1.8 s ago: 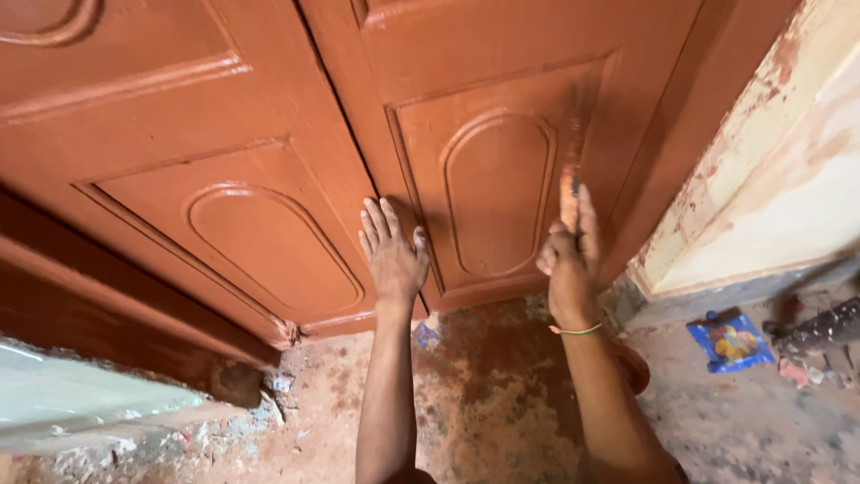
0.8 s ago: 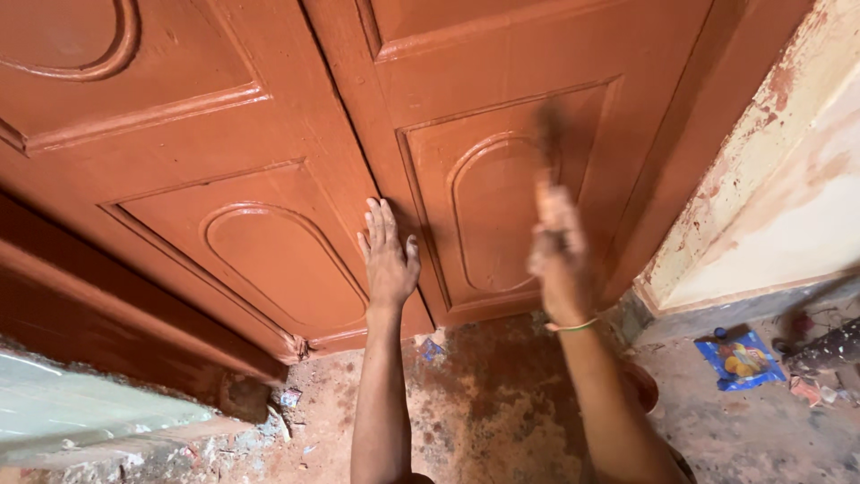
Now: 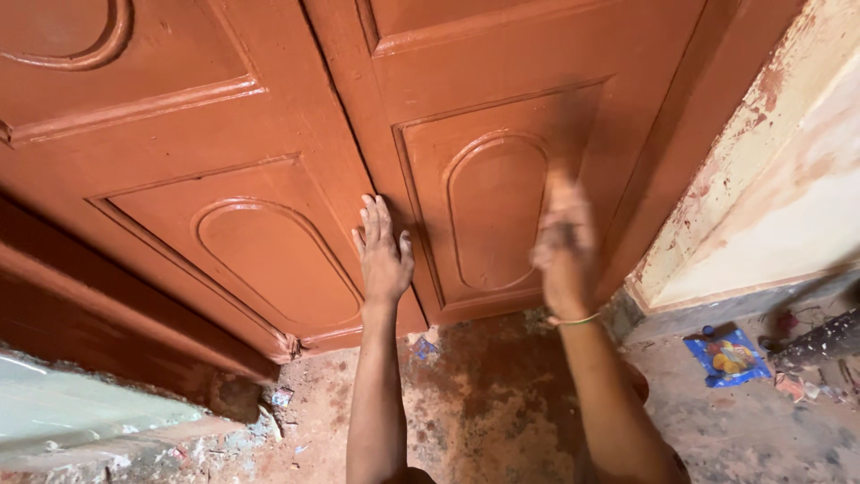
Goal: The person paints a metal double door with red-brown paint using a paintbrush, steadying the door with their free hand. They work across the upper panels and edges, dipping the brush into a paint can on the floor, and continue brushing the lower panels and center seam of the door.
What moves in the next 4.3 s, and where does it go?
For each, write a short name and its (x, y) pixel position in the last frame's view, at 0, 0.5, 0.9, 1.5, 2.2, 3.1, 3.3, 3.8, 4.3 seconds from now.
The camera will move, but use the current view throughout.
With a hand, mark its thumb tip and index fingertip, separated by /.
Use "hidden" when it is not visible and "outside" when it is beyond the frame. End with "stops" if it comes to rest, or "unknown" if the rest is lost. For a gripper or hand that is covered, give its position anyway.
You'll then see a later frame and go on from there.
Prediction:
wide paintbrush: (563, 159) (484, 182) (466, 268) (439, 233) (501, 203) (478, 236) (466, 298) (476, 243) (485, 293)
left hand: (404, 233)/(377, 194) (400, 236)/(378, 196) (402, 236)/(379, 195) (400, 238)/(380, 197) (410, 243)/(382, 204) (420, 279)/(391, 245) stops
right hand: (555, 222)/(564, 189) (500, 273)/(494, 227) (487, 288)/(467, 257) (472, 295)/(456, 252) (505, 297)/(508, 268) (482, 308)/(484, 290) (474, 331)/(470, 313) (475, 316)/(473, 298) (498, 324)/(492, 306)

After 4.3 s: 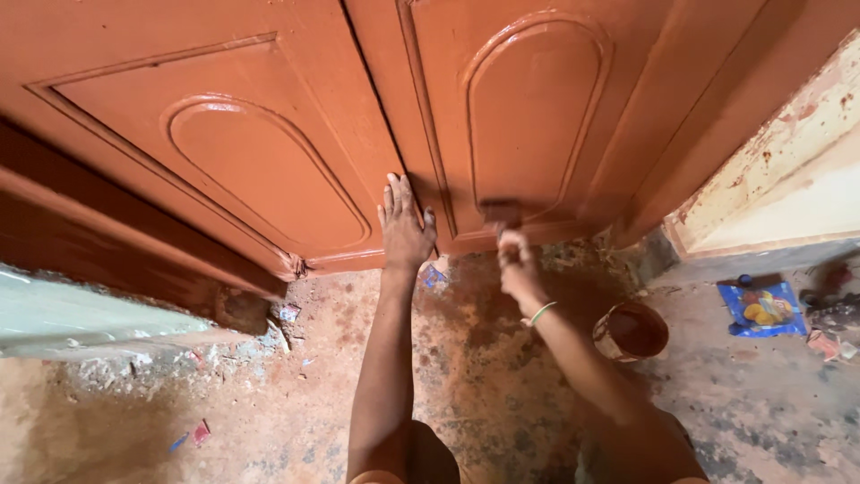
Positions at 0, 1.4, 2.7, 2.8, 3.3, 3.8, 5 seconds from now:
wide paintbrush: (503, 222) (563, 236) (407, 259) (414, 257) (381, 97) (419, 254) (369, 153)
left hand: (431, 205)/(400, 167) (441, 227)/(413, 189) (357, 217)/(328, 181) (356, 217)/(328, 182) (356, 217)/(326, 180) (360, 215)/(329, 179) (353, 231)/(323, 194)
right hand: (513, 256)/(509, 237) (554, 270)/(561, 255) (416, 258)/(415, 258) (419, 257)/(417, 257) (396, 191)/(394, 171) (415, 267)/(417, 247) (381, 241)/(380, 205)

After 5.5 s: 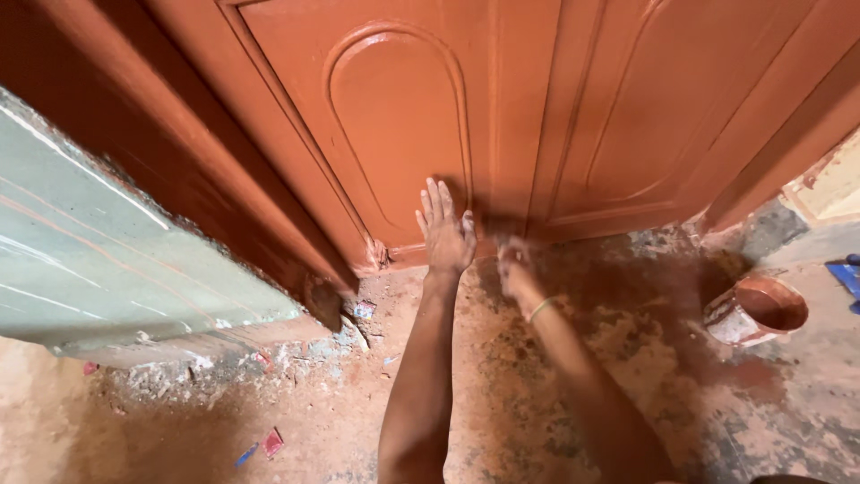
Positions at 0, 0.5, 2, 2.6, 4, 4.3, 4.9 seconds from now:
wide paintbrush: (504, 235) (545, 157) (591, 129) (526, 251) (560, 198) (542, 242) (537, 174)
left hand: (468, 210)/(437, 172) (477, 208)/(450, 171) (496, 213)/(473, 177) (500, 209)/(476, 174) (494, 219)/(472, 174) (496, 212)/(471, 171) (486, 220)/(462, 176)
right hand: (502, 242)/(502, 222) (551, 218)/(555, 189) (577, 219)/(586, 191) (531, 263)/(533, 241) (557, 242)/(568, 219) (550, 240)/(547, 247) (553, 230)/(545, 223)

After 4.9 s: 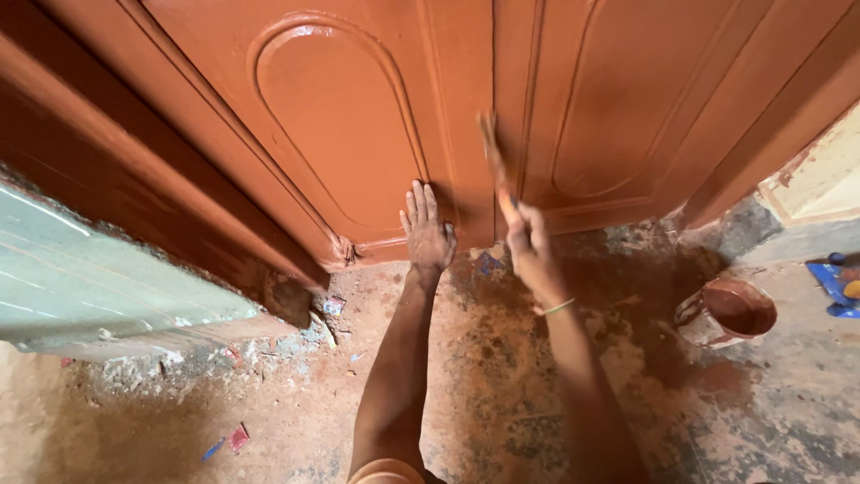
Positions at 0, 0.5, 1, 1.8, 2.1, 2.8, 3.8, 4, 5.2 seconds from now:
wide paintbrush: (499, 171) (497, 216) (478, 131) (455, 135) (453, 246) (501, 171) (544, 203) (529, 250) (488, 219)
left hand: (449, 217)/(423, 172) (453, 215)/(427, 171) (435, 163)/(413, 120) (426, 216)/(405, 173) (422, 229)/(401, 186) (459, 214)/(437, 175) (467, 217)/(446, 179) (464, 216)/(443, 179) (444, 220)/(424, 182)
right hand: (513, 229)/(507, 221) (507, 241)/(502, 233) (486, 227)/(494, 194) (468, 233)/(463, 215) (461, 256)/(457, 247) (508, 231)/(503, 223) (544, 241)/(553, 222) (529, 243)/(529, 241) (497, 249)/(492, 243)

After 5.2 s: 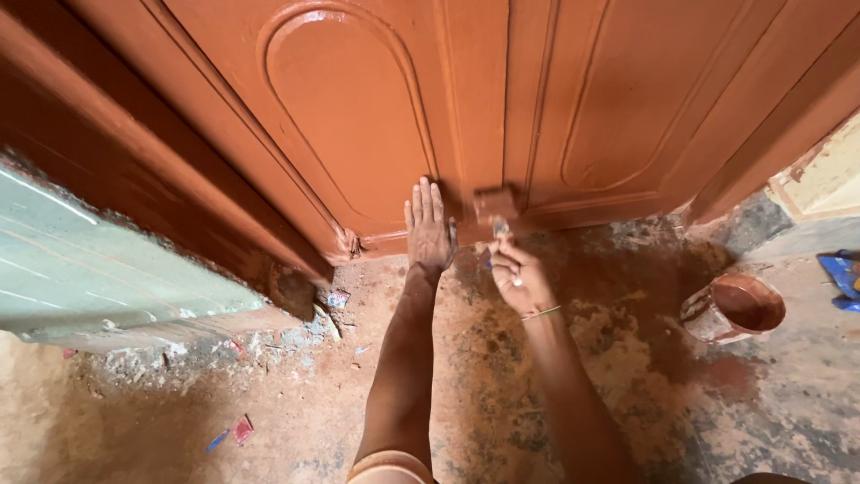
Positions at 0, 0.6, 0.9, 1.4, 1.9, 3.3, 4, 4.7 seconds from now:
wide paintbrush: (496, 212) (484, 228) (494, 215) (491, 205) (499, 177) (489, 251) (483, 223) (496, 169)
right hand: (505, 243)/(500, 237) (492, 258)/(497, 231) (495, 250)/(498, 226) (494, 248)/(499, 221) (496, 245)/(497, 217) (481, 256)/(481, 233) (485, 247)/(486, 221) (496, 239)/(499, 210)

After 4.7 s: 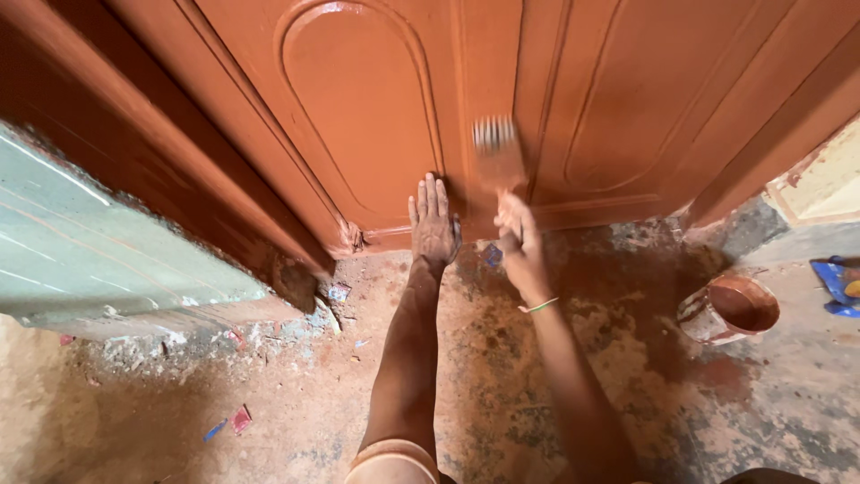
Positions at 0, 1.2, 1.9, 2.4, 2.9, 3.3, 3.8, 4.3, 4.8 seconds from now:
wide paintbrush: (501, 167) (490, 228) (485, 253) (488, 143) (464, 252) (467, 156) (445, 269) (397, 171) (401, 277)
left hand: (456, 209)/(436, 167) (462, 204)/(440, 161) (456, 202)/(435, 162) (447, 212)/(424, 170) (433, 215)/(410, 175) (404, 230)/(378, 197) (384, 236)/(354, 207) (361, 245)/(327, 220) (342, 253)/(309, 230)
right hand: (500, 236)/(503, 207) (492, 247)/(490, 221) (485, 257)/(481, 227) (485, 237)/(487, 202) (460, 258)/(460, 237) (460, 242)/(467, 213) (436, 262)/(439, 247) (408, 250)/(408, 220) (399, 285)/(394, 261)

